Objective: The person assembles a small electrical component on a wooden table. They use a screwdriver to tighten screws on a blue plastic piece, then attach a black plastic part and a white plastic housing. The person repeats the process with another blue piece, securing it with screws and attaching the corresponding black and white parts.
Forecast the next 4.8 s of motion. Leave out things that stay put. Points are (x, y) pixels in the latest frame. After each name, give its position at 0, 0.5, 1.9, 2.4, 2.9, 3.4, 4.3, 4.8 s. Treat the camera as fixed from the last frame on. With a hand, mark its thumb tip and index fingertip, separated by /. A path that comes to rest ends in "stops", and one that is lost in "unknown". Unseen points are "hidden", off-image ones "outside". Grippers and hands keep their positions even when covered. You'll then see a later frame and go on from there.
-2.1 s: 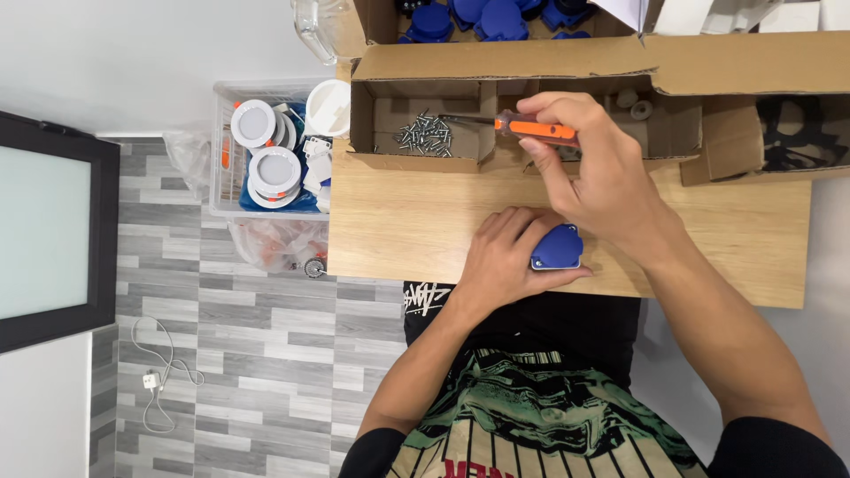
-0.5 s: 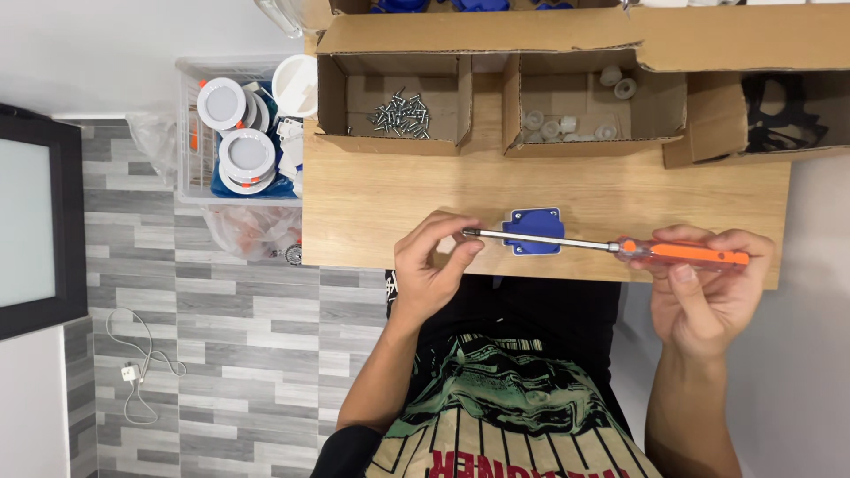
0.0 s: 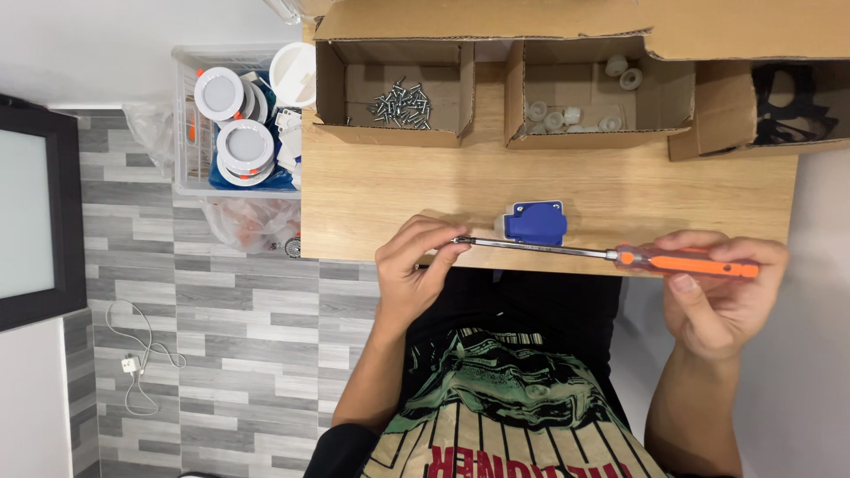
orange-handled screwdriver: (616, 256) (621, 269) (707, 254) (659, 270) (676, 279) (682, 270) (674, 286) (672, 278)
small silver screw: (456, 240) (462, 251) (565, 239) stops
left hand: (466, 242)/(464, 232) (468, 254)/(464, 244) (541, 256)/(547, 228) (539, 246)/(547, 227) stops
right hand: (681, 276)/(723, 255) (687, 289)/(729, 273) (739, 273)/(725, 219) (650, 324)/(734, 264) (758, 316)/(723, 249) (659, 279)/(747, 294) (650, 312)/(806, 325) (744, 314)/(666, 273)

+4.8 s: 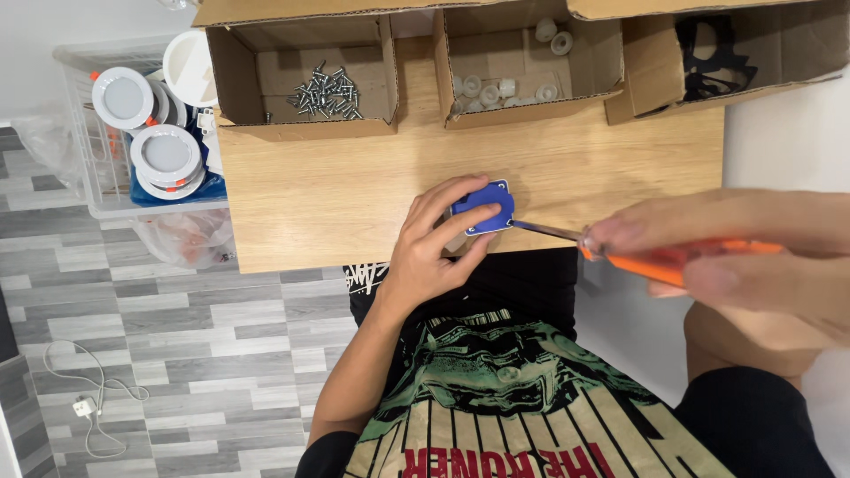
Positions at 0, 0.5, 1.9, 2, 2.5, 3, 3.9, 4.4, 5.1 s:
orange-handled screwdriver: (627, 252) (627, 257) (615, 241) (613, 236) (622, 247) (616, 245) (610, 250) (605, 249) (599, 252)
right hand: (700, 282)/(621, 247) (587, 275)/(709, 286) (679, 242)/(595, 234) (620, 278)/(615, 245) (646, 270)/(665, 249) (566, 269)/(672, 225) (540, 269)/(646, 222) (612, 279)/(631, 230) (570, 299)/(630, 248)

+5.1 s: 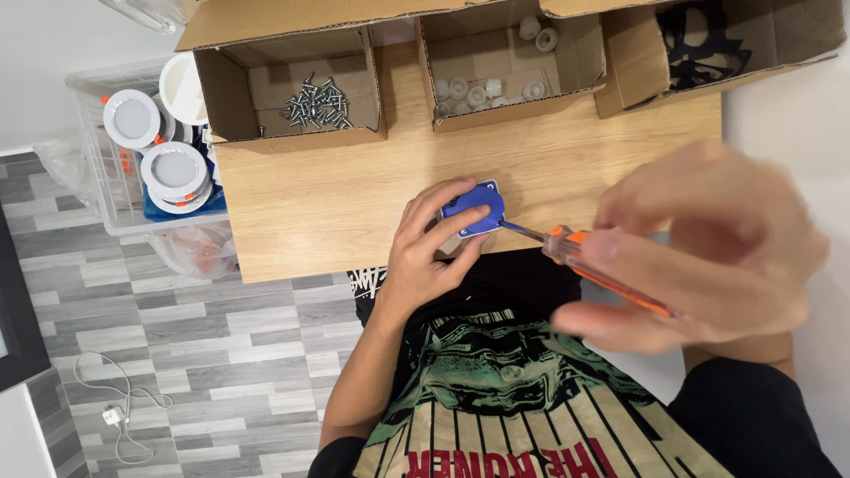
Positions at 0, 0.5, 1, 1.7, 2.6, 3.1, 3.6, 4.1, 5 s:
orange-handled screwdriver: (574, 252) (569, 260) (562, 250) (579, 255) (602, 195) (573, 183) (526, 177) stops
blue socket with white housing: (474, 210) (473, 210) (473, 210) (475, 211) (478, 215) (473, 219) (483, 233) (497, 250) (474, 245)
left hand: (486, 230)/(487, 210) (485, 231)/(485, 211) (485, 232)/(486, 211) (491, 233)/(487, 211) (494, 233)/(483, 205) (498, 239)/(465, 191) (484, 268)/(462, 208) (488, 298)/(458, 188) (473, 274)/(460, 202)
right hand: (550, 300)/(602, 248) (526, 282)/(595, 259) (579, 287)/(555, 269) (537, 293)/(620, 255) (620, 273)/(631, 199) (647, 201)/(659, 181) (579, 205)/(593, 178) (510, 289)/(517, 209) (493, 294)/(497, 230)

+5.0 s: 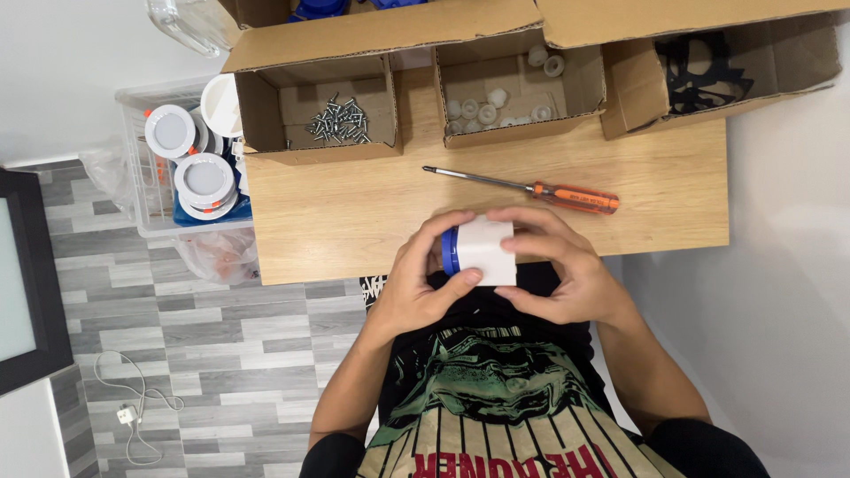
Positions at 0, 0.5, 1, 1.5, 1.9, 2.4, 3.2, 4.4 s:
blue socket with white housing: (479, 251) (480, 254) (478, 256) (464, 250) (453, 272) (304, 252) (233, 164) hidden
left hand: (477, 278)/(467, 210) (492, 308)/(466, 212) (480, 283)/(473, 243) (474, 283)/(457, 238) (463, 313)/(436, 212) (334, 279)/(286, 219) (227, 153)/(204, 150) outside
right hand: (497, 299)/(501, 237) (491, 287)/(494, 227) (487, 289)/(491, 215) (488, 304)/(492, 206) (478, 299)/(481, 266) (472, 262)/(460, 227) (454, 253)/(440, 238) (470, 258)/(460, 254)

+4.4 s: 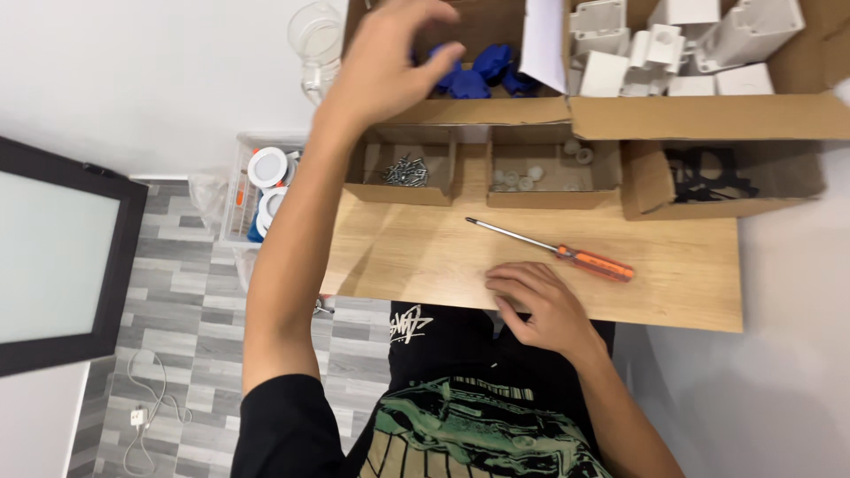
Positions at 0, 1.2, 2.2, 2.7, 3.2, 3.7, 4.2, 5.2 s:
blue socket with black back: hidden (443, 99) (498, 279) (499, 280) (507, 272) (503, 266) stops
black gasket: hidden hidden hidden hidden (717, 164) (567, 299) (507, 298) (507, 263)
left hand: (451, 45)/(451, 21) (447, 135)/(432, 71) (519, 288)/(520, 274) (530, 291)/(512, 262) (529, 293)/(509, 252) (496, 303)/(492, 282) (493, 291)/(500, 296) (494, 268)/(497, 264)
right hand: (497, 295)/(488, 290) (506, 297)/(499, 290) (709, 159)/(706, 160) (687, 178)/(698, 174) (721, 169)/(739, 157) (586, 305)/(601, 281) (527, 308)/(532, 286) (524, 272)/(519, 270)

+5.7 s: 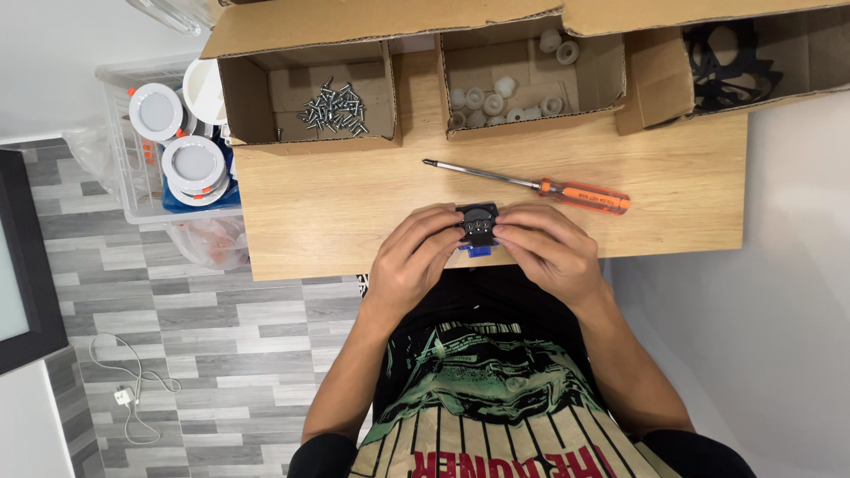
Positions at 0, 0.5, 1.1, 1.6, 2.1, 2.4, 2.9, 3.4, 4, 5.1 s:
blue socket with black back: (478, 228) (476, 228) (479, 228) (476, 229) (479, 230) (480, 229) (480, 229) (487, 232) (499, 235) (512, 235)
black gasket: (478, 223) (476, 225) (479, 226) (477, 226) (479, 230) (480, 230) (480, 230) (487, 235) (498, 239) (512, 237)
left hand: (464, 233)/(469, 229) (475, 247)/(459, 222) (482, 252)/(464, 225) (485, 251)/(463, 233) (477, 250)/(468, 247) (469, 248)/(474, 250) (477, 251)/(470, 252) (494, 256)/(475, 250) (498, 258)/(491, 228) (495, 256)/(517, 204)
right hand: (499, 229)/(494, 229) (497, 229)/(492, 228) (497, 228)/(493, 227) (498, 232)/(492, 232) (503, 235)/(495, 239) (505, 235)/(494, 240) (504, 239)/(495, 242) (518, 229)/(509, 211) (516, 229)/(517, 221) (530, 221)/(529, 213)

